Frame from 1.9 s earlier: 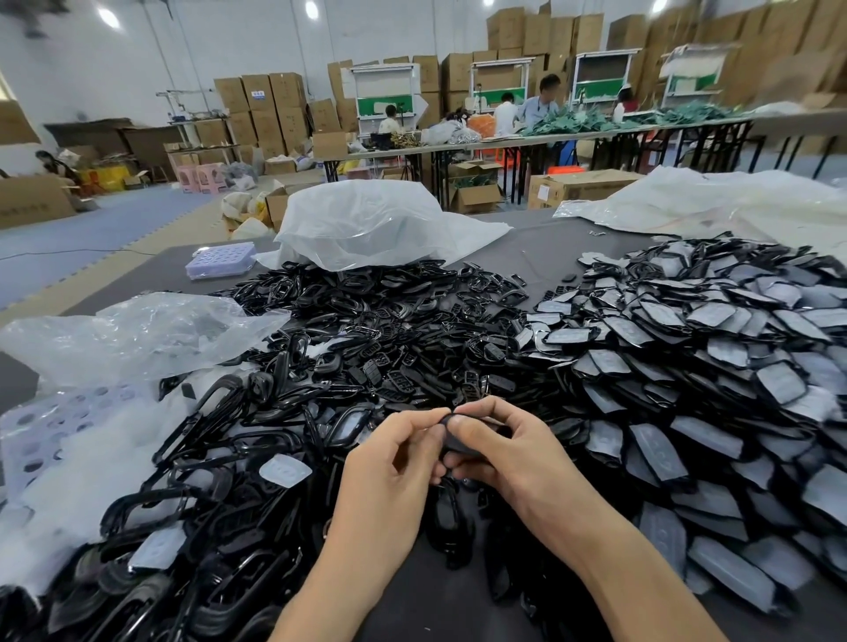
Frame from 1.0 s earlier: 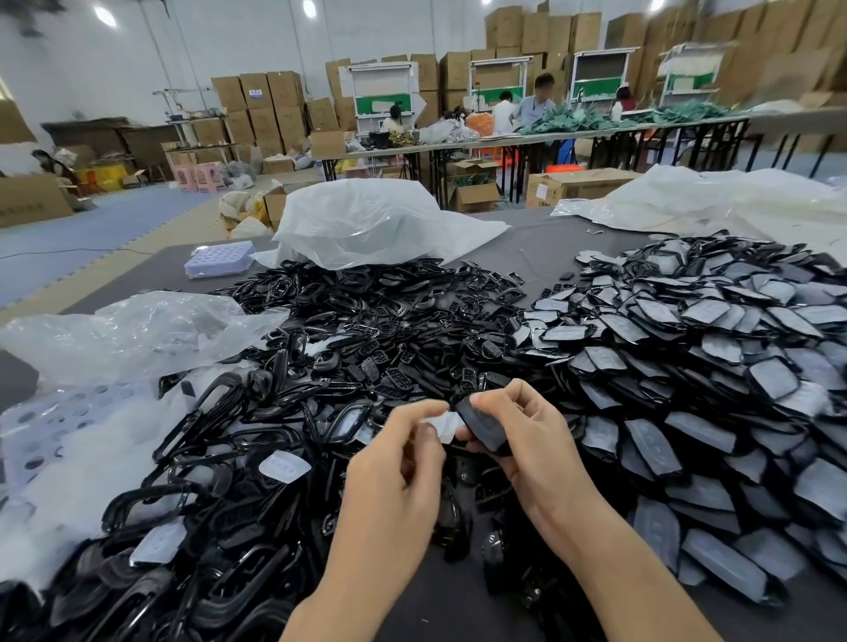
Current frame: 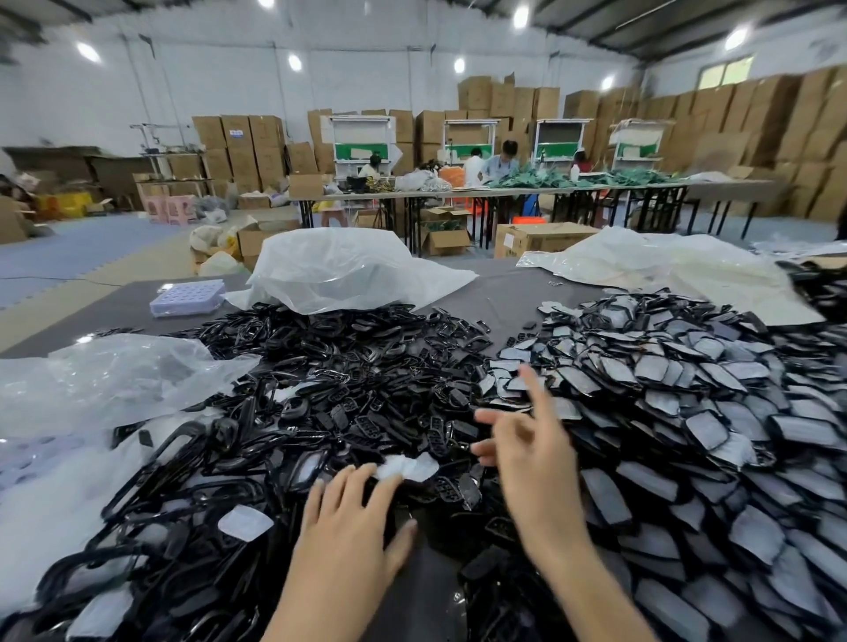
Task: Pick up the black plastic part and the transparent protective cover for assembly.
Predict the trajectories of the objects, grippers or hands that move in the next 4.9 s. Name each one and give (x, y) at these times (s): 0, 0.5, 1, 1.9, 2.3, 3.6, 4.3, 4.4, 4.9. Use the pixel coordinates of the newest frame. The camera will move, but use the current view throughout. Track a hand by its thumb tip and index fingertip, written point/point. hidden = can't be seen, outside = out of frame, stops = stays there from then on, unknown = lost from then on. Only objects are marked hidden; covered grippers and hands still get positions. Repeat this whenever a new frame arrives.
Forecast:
black plastic part: hidden hidden hidden (404, 466) (402, 456) (438, 451) (413, 458) (413, 459) (424, 449)
left hand: (422, 548)/(402, 483) (380, 468)/(375, 465) (336, 444)/(343, 449) (349, 439)/(365, 421) (379, 456)/(383, 448) (390, 473)/(390, 454) (404, 478)/(413, 480) (403, 479)/(407, 488) (379, 486)/(396, 429)
right hand: (497, 416)/(517, 359) (403, 491)/(401, 472) (393, 477)/(388, 455) (427, 454)/(420, 441) (424, 449)/(419, 438) (444, 445)/(440, 436) (421, 454)/(411, 443) (421, 454)/(411, 441) (435, 445)/(421, 434)

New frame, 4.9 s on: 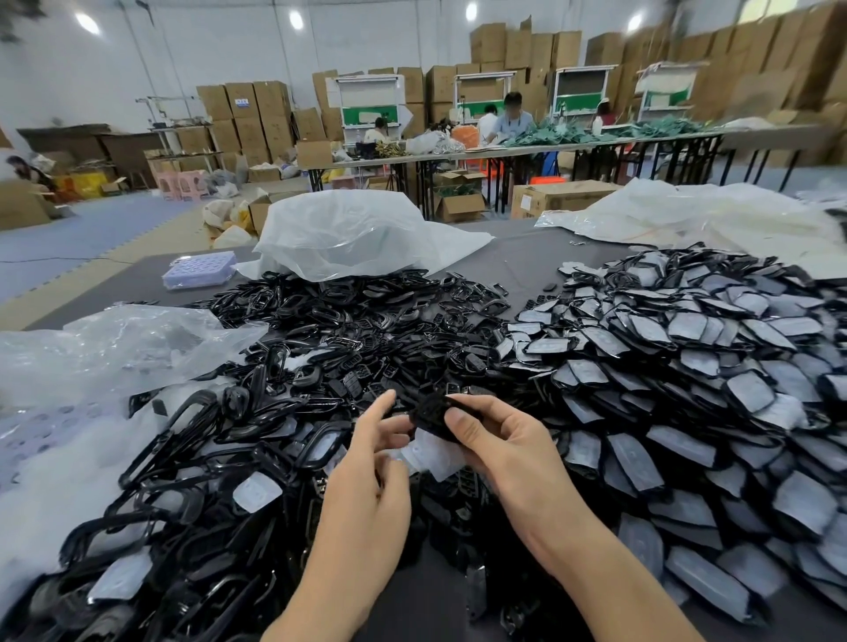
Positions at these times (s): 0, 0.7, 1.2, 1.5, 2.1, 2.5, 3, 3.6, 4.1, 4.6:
black plastic part: (439, 414) (468, 402) (455, 408) (437, 426) (414, 435) (428, 434) (433, 440) (468, 453) (449, 445) (428, 453)
transparent protective cover: (413, 457) (414, 458) (433, 436) (434, 455) (409, 435) (424, 434) (430, 440) (468, 455) (449, 445) (428, 453)
left hand: (393, 453)/(409, 394) (396, 429)/(418, 418) (420, 443)/(448, 431) (414, 445)/(427, 436) (392, 429)/(385, 424) (404, 438)/(414, 433) (412, 443)/(426, 442) (440, 471)/(462, 439) (422, 443)/(430, 422) (393, 431)/(411, 421)
right hand: (451, 411)/(436, 399) (473, 400)/(468, 387) (467, 413)/(462, 394) (448, 424)/(439, 408) (430, 422)/(413, 412) (434, 423)/(425, 412) (431, 425)/(426, 422) (450, 423)/(466, 436) (435, 418)/(440, 430) (441, 444)/(419, 466)

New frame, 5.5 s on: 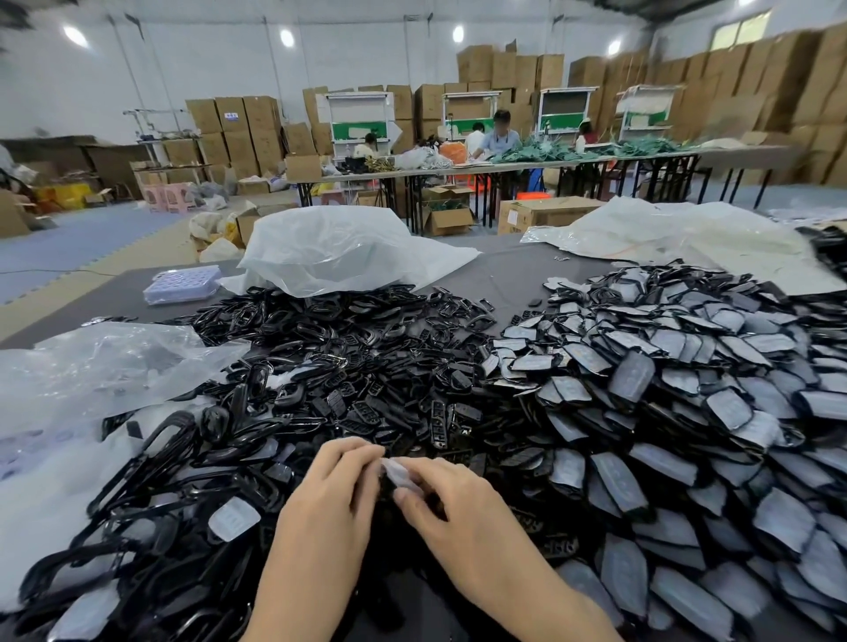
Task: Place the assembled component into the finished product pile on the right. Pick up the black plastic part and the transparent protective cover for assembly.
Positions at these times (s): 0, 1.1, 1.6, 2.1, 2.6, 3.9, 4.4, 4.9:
black plastic part: hidden (408, 445) (464, 418) (505, 427) (485, 426) (398, 466) (449, 434) (444, 437)
left hand: (375, 476)/(380, 459) (394, 466)/(408, 422) (383, 474)/(397, 426) (397, 530)/(398, 502) (432, 482)/(440, 478) (382, 459)/(381, 439) (379, 498)/(370, 465) (400, 490)/(380, 459)
right hand: (395, 488)/(383, 461) (414, 446)/(393, 452) (477, 420)/(460, 417) (510, 400)/(505, 383) (497, 406)/(466, 399) (422, 453)/(394, 446) (454, 428)/(447, 416) (452, 431)/(445, 417)

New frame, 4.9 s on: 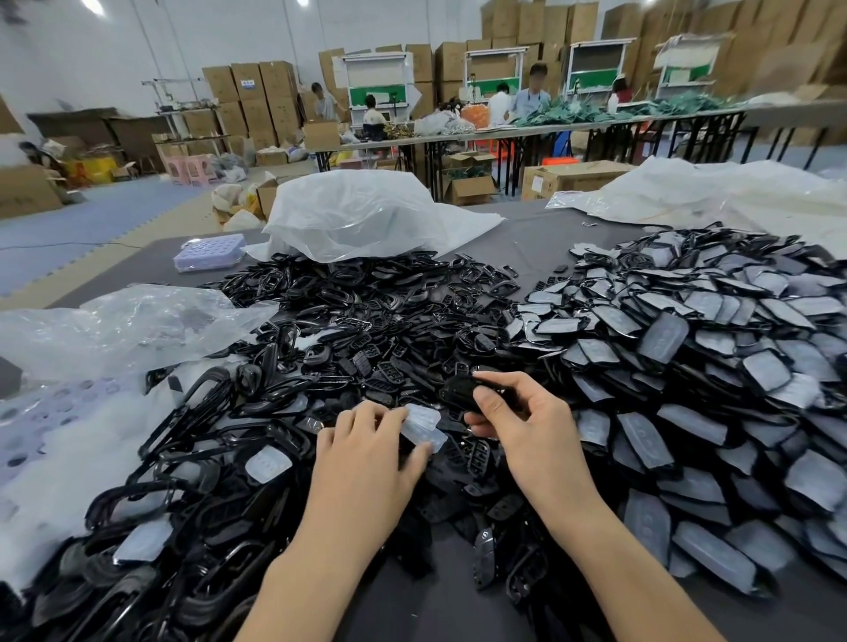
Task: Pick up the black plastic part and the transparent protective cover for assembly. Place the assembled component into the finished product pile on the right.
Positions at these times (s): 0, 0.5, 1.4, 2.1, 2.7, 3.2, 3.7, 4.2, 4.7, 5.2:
black plastic part: (470, 393) (458, 393) (442, 400) (472, 387) (431, 411) (447, 411) (458, 421) (474, 435) (484, 424) (437, 435)
transparent protective cover: (421, 417) (438, 418) (434, 428) (434, 416) (426, 418) (440, 412) (451, 423) (474, 436) (484, 424) (437, 435)
left hand: (426, 444)/(406, 415) (430, 425)/(441, 405) (414, 424)/(438, 417) (417, 409)/(442, 398) (413, 409)/(408, 409) (422, 420)/(432, 411) (433, 430)/(445, 419) (448, 425)/(465, 407) (446, 441)/(478, 426) (409, 414)/(422, 410)
right hand: (478, 388)/(471, 375) (470, 392)/(456, 374) (451, 394)/(434, 379) (476, 388)/(470, 376) (445, 399)/(420, 384) (457, 398)/(441, 392) (447, 411)/(441, 407) (454, 413)/(471, 424) (464, 401)/(489, 419) (448, 440)/(421, 415)

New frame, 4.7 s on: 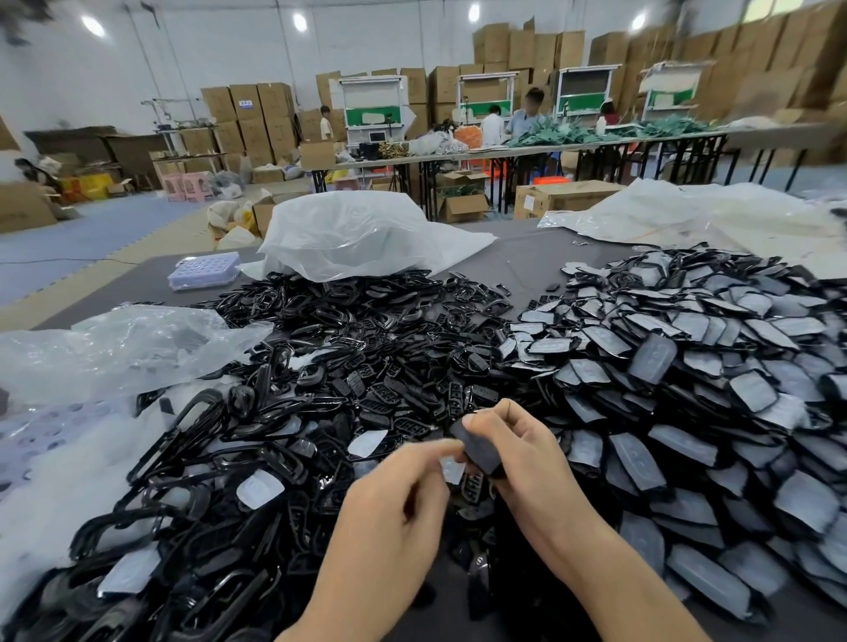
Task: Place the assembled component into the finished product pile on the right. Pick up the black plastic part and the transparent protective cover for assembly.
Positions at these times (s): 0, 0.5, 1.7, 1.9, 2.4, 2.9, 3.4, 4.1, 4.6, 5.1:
black plastic part: (476, 447) (430, 459) hidden hidden hidden hidden hidden hidden hidden hidden
transparent protective cover: (476, 447) (430, 459) hidden hidden hidden hidden hidden hidden hidden hidden
black plastic part: hidden hidden hidden hidden hidden hidden (425, 397) (471, 407) (431, 419) (416, 423)
left hand: (439, 465)/(470, 449) (402, 438)/(415, 434) (411, 408)/(385, 340) (418, 384)/(408, 325) (456, 353)/(448, 340) (413, 366)/(412, 367) (397, 409)/(409, 413) (383, 413)/(394, 401) (401, 425)/(415, 405) (406, 427)/(397, 408)
right hand: (457, 423)/(481, 443) (441, 464)/(414, 438) (431, 422)/(427, 391) (433, 410)/(426, 386) (456, 391)/(440, 390) (443, 402)/(433, 393) (441, 396)/(431, 395) (453, 403)/(461, 374) (449, 407)/(437, 392) (436, 410)/(421, 407)

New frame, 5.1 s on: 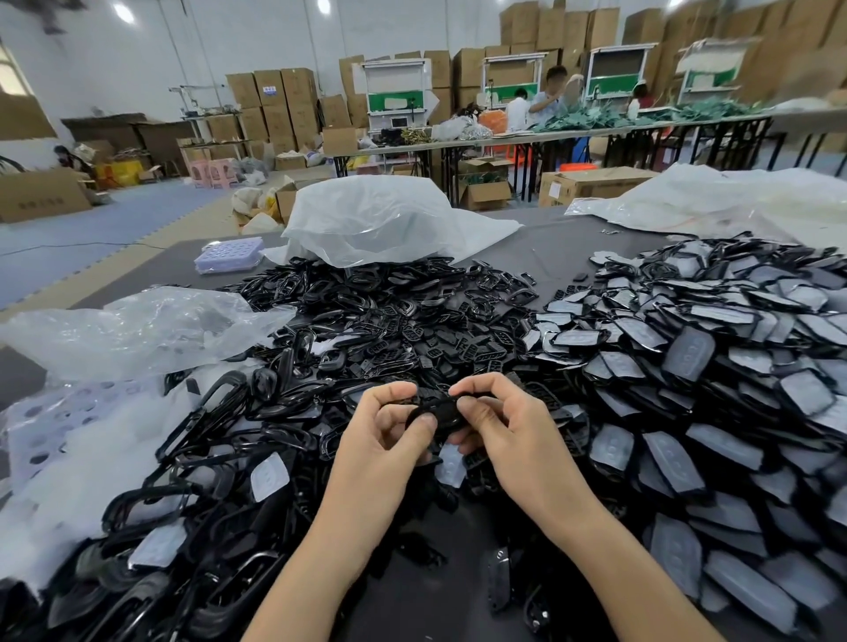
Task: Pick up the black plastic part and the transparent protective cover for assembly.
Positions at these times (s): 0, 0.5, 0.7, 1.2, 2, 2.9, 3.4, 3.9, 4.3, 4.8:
black plastic part: (441, 412) (490, 387) (490, 380) (453, 392) (487, 375) (429, 409) (445, 409) (461, 432) (481, 420) (487, 417)
transparent protective cover: (450, 465) (453, 457) (454, 459) (439, 418) (459, 412) (424, 408) (440, 410) (459, 433) (478, 421) (487, 416)
left hand: (431, 416)/(423, 396) (469, 470)/(453, 442) (461, 467)/(449, 464) (443, 417)/(454, 410) (460, 432)/(482, 418) (401, 401)/(401, 392) (420, 415)/(421, 407) (435, 424)/(451, 411) (468, 454)/(490, 433) (430, 423)/(447, 409)
right hand: (461, 399)/(446, 396) (492, 385)/(495, 378) (494, 379)/(499, 372) (461, 395)/(460, 384) (493, 379)/(494, 368) (432, 403)/(429, 391) (449, 400)/(444, 393) (444, 416)/(443, 414) (467, 405)/(487, 414) (469, 394)/(489, 405)

